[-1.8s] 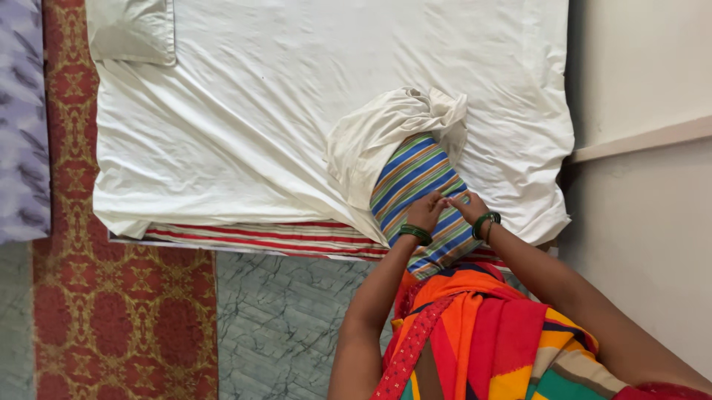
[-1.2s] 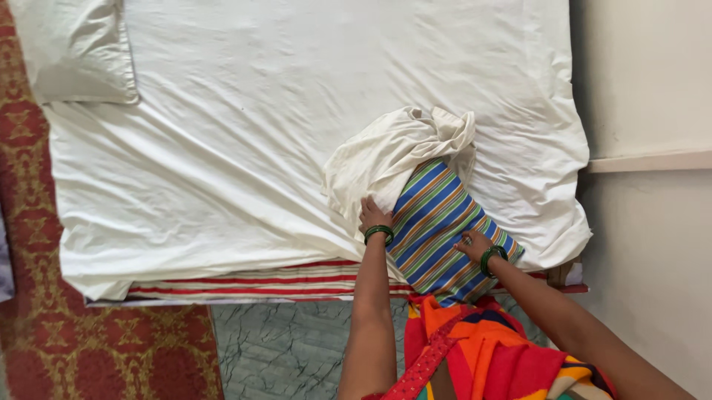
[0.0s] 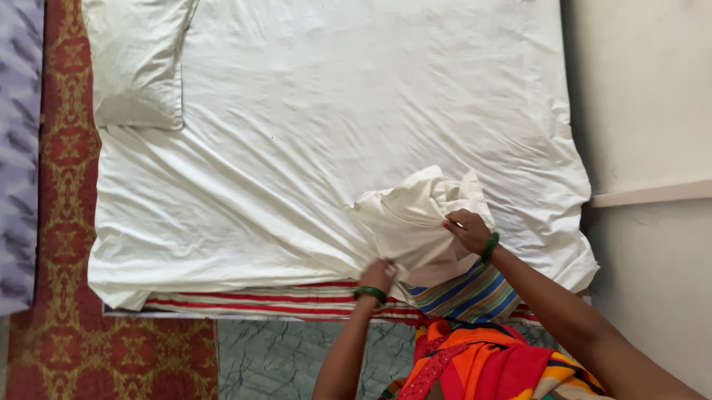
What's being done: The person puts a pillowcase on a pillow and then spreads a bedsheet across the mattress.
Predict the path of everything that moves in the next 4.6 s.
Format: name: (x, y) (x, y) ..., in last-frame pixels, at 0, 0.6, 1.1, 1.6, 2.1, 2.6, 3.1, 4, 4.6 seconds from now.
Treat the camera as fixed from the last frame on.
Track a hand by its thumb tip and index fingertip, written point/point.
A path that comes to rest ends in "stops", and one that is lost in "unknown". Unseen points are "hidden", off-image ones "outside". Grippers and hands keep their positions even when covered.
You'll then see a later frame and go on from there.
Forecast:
white pillowcase: (423, 222) (486, 233) (430, 155) (382, 200) (364, 178) (462, 202) (391, 161) (382, 161) (382, 220)
left hand: (397, 271)/(392, 267) (392, 185)/(393, 187) (312, 185)/(322, 184) (316, 259)/(322, 231) (205, 239)/(206, 208) (394, 203)/(393, 204) (226, 123)/(248, 117) (416, 220)/(405, 200) (367, 175)/(361, 177)
right hand: (446, 220)/(450, 220) (567, 204)/(560, 189) (582, 162)/(595, 156) (410, 218)/(412, 162) (462, 112)/(455, 116) (529, 150)/(511, 161) (481, 142)/(472, 140) (424, 126)/(409, 115) (380, 216)/(377, 170)

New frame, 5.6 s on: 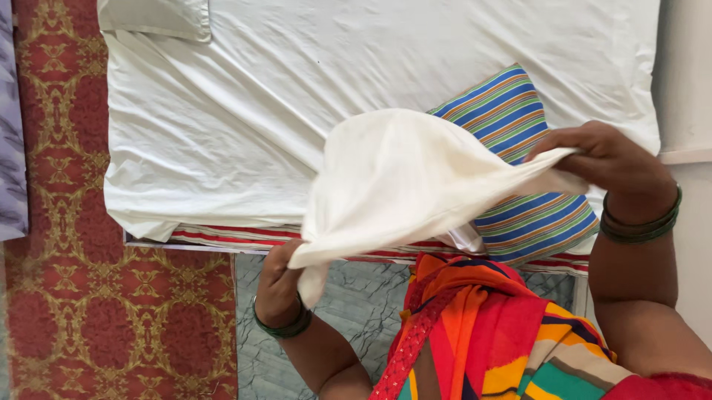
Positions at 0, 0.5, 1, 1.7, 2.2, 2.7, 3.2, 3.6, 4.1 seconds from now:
blue striped pillow: (517, 156) (517, 156) (528, 171) (520, 156) (516, 162) (562, 163) (416, 202) (399, 203) (401, 206)
white pillowcase: (406, 183) (392, 134) (402, 107) (384, 102) (377, 94) (345, 100) (353, 87) stops
left hand: (307, 251)/(320, 245) (330, 123)/(298, 104) (390, 196)/(369, 187) (411, 194)/(404, 176) (415, 196)/(412, 175) (407, 219)/(411, 215) (368, 231)/(390, 225) (372, 217)/(387, 229) (378, 215)/(386, 230)
right hand: (547, 160)/(532, 150) (444, 48)/(437, 39) (514, 164)/(529, 154) (547, 168)/(589, 150) (538, 181)/(565, 168) (582, 203)/(609, 189) (473, 209)/(492, 174) (409, 245)/(416, 198) (413, 230)/(417, 202)

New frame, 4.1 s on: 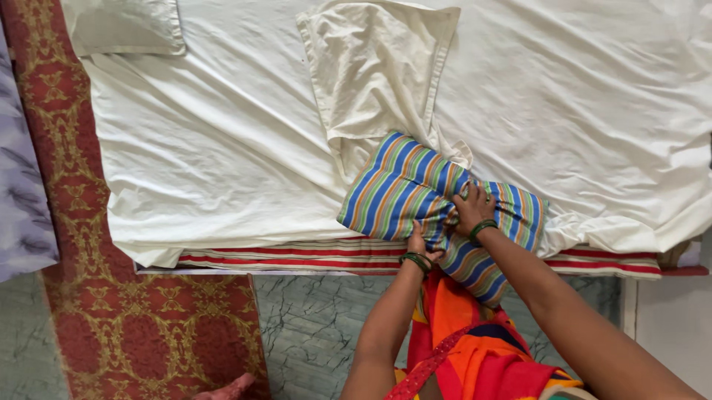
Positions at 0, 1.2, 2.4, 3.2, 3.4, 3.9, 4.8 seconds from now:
blue striped pillow: (443, 211) (468, 223) (454, 192) (493, 232) (521, 225) (527, 204) (527, 216)
white pillowcase: (376, 78) (402, 82) (423, 77) (459, 157) (430, 173) (426, 221) (420, 221)
left hand: (413, 217)/(420, 230) (378, 169)/(377, 158) (356, 150)/(381, 138) (491, 147)/(491, 123) (475, 126)/(474, 103) (438, 173)/(426, 159) (449, 154)/(445, 154)
right hand: (452, 230)/(455, 199) (473, 248)/(476, 229) (485, 200)/(480, 190) (464, 208)/(480, 180) (460, 227)/(466, 197) (474, 243)/(465, 228) (470, 245)/(464, 232)

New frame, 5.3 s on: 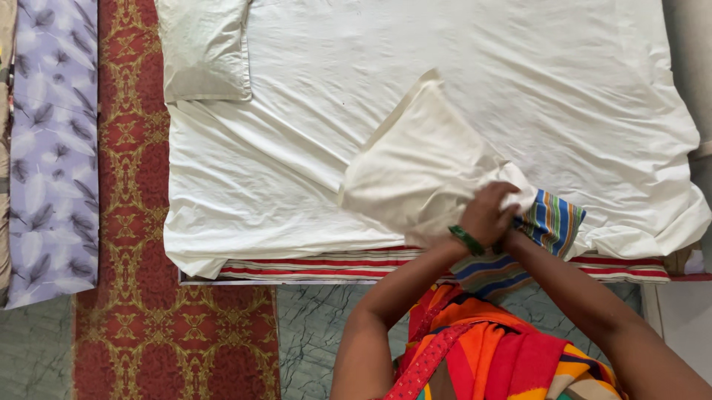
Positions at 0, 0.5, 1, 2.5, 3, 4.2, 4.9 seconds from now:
blue striped pillow: (517, 239) (456, 225) (450, 203) (419, 209) (418, 208) (405, 204) (416, 209)
white pillowcase: (432, 167) (431, 117) (466, 111) (457, 180) (460, 177) (447, 180) (453, 188)
left hand: (515, 204)/(512, 189) (390, 176)/(381, 170) (413, 202)/(419, 196) (362, 180)/(355, 170) (355, 181)/(340, 163) (387, 217)/(389, 209) (395, 234)/(399, 227)
right hand: (458, 220)/(461, 198) (473, 178)/(481, 162) (497, 147)/(504, 140) (425, 233)/(410, 208) (427, 231)/(416, 209) (424, 208)/(421, 199) (414, 247)/(396, 225)

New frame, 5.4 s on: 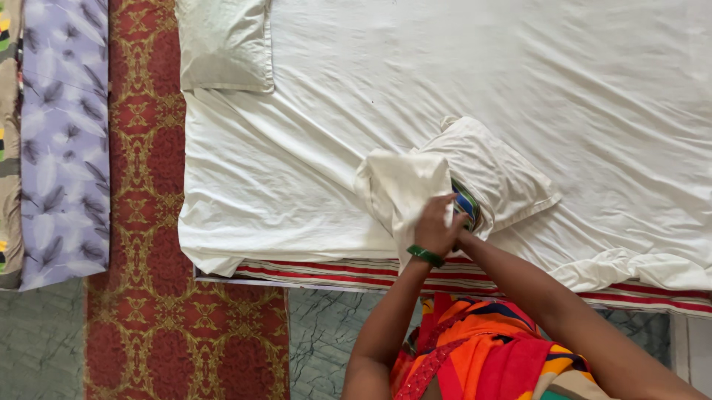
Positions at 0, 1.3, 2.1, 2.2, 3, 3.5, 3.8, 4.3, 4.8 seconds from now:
blue striped pillow: (462, 202) (398, 228) (397, 239) (397, 239) (436, 222) (443, 218) (478, 225) (481, 173) (514, 176)
white pillowcase: (462, 183) (461, 192) (467, 194) (464, 193) (448, 213) (453, 210) (478, 224) (481, 173) (514, 176)
left hand: (461, 214)/(452, 196) (389, 229)/(382, 228) (381, 284)/(373, 290) (378, 274)/(371, 279) (370, 281)/(355, 293) (391, 256)/(379, 258) (384, 260)/(393, 265) (383, 208)/(371, 215) (442, 230)/(407, 243)
right hand: (427, 226)/(416, 205) (444, 202)/(439, 202) (423, 231)/(431, 216) (424, 229)/(427, 214) (508, 211)/(529, 204) (496, 211)/(499, 220) (515, 209)/(527, 203) (553, 133)/(554, 131) (561, 242)/(558, 244)

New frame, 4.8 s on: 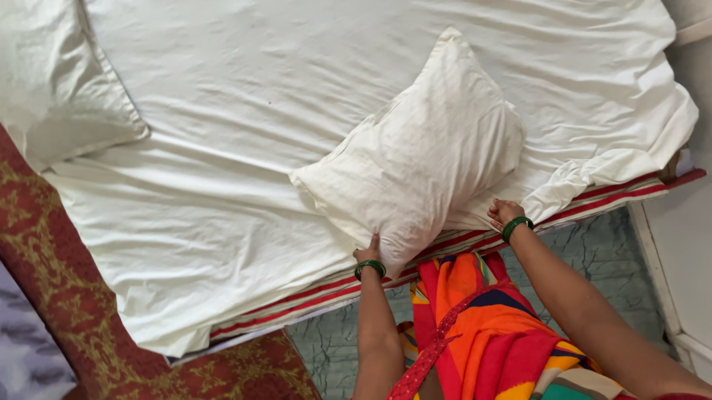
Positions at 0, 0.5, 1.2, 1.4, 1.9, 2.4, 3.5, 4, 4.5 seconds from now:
blue striped pillow: (417, 161) (470, 181) (630, 213) (673, 169) outside stops
white pillowcase: (417, 161) (470, 181) (630, 213) (673, 169) outside stops
white bedsheet: (311, 117) (311, 117) (311, 117) (311, 117) (311, 117) (342, 79) (343, 110) (399, 103) (444, 145)
left hand: (379, 227)/(353, 251) (411, 218)/(409, 209) (550, 185)/(550, 182) (604, 89)/(592, 50) (497, 114)/(492, 92) (449, 250)/(447, 237) (458, 242)/(448, 231) (553, 238)/(542, 227) (553, 174)/(553, 167)
right hand: (493, 197)/(492, 199) (528, 179)/(527, 188) (603, 237)/(564, 227) (615, 232)/(593, 226) (578, 199)/(571, 212) (568, 205)/(600, 212) (647, 211)/(649, 222) outside outside

